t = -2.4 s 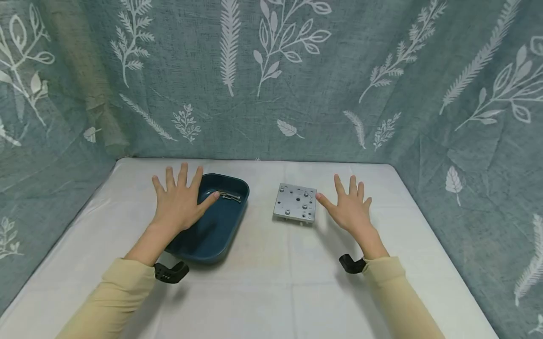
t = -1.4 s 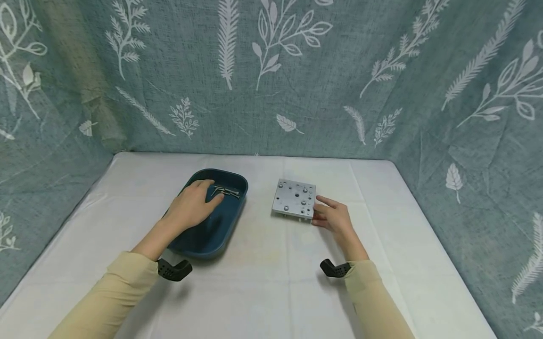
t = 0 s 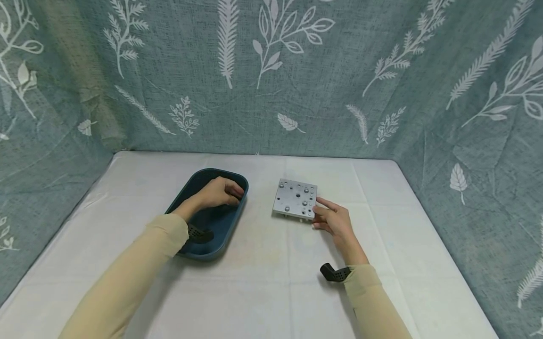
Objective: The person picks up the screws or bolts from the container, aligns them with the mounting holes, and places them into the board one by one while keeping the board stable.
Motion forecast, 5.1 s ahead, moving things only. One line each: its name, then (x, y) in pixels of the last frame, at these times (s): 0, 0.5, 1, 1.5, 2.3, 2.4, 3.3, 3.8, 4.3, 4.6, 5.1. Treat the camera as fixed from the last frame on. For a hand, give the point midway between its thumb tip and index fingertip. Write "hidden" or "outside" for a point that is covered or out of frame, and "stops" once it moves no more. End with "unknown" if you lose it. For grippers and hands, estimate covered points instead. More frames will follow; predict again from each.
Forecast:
silver metal bolt: hidden hidden hidden hidden hidden hidden (287, 192) (303, 207) (304, 210) stops
left hand: (232, 197) (231, 200) (231, 202) (229, 205) (228, 206) (228, 201) (282, 189) (292, 203) (295, 205) (295, 210) (263, 202)

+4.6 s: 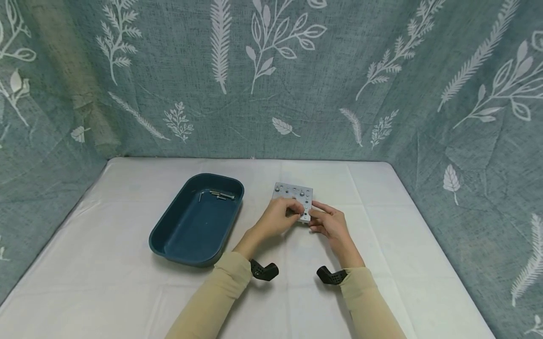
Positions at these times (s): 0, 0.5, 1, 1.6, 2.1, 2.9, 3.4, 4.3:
small silver screw: hidden hidden hidden hidden hidden (223, 205) (219, 195) (284, 188)
left hand: (290, 213) (258, 206) (209, 192) (210, 195) (210, 196) (213, 201) (210, 191) (273, 184)

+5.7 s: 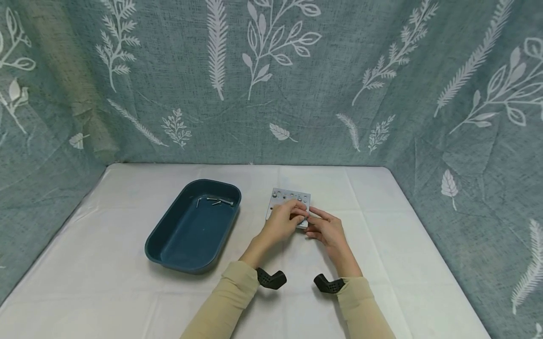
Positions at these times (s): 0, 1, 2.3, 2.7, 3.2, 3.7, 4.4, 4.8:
left hand: (294, 211) (292, 212) (200, 196) (197, 199) (198, 202) (206, 215) (211, 218) (213, 208)

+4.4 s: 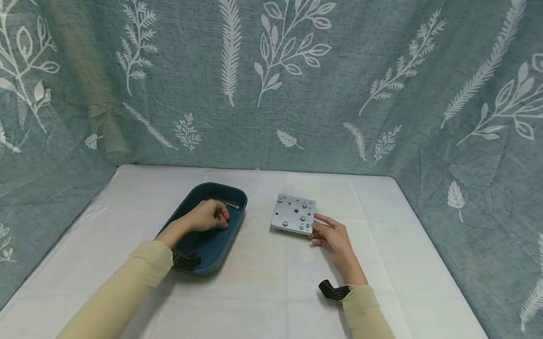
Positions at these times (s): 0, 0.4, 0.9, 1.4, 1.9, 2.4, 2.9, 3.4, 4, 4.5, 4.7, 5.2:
small silver screw: hidden (229, 212) (262, 201) (276, 209) stops
left hand: (217, 221) (221, 211) (256, 192) (268, 201) (265, 203) (266, 204) (270, 207) (269, 208) (230, 198) (209, 197) (213, 197) (218, 200)

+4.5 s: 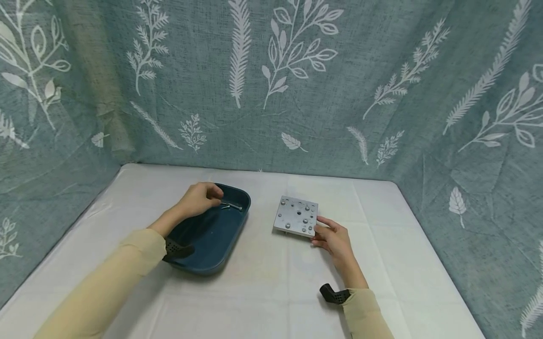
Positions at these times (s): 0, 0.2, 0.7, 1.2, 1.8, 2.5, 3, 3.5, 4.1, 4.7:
small silver screw: hidden hidden hidden (226, 207) (228, 212) (230, 206) (249, 186) (295, 203) (310, 210) (312, 212)
left hand: (213, 197) (217, 198) (222, 200) (220, 205) (222, 210) (223, 204) (241, 184) (286, 198) (300, 207) (303, 211)

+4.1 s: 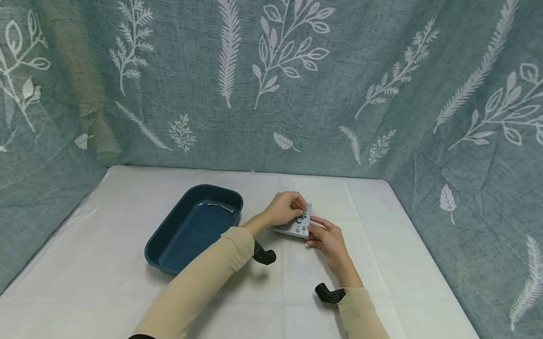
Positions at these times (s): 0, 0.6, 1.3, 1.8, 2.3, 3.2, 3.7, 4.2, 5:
long silver bolt: (227, 209) (227, 209) (227, 209) (227, 209) (227, 209) (228, 212) (231, 216) (230, 220) (240, 184)
left hand: (293, 208) (296, 211) (283, 212) (210, 198) (216, 209) (221, 211) (223, 217) (222, 221) (231, 182)

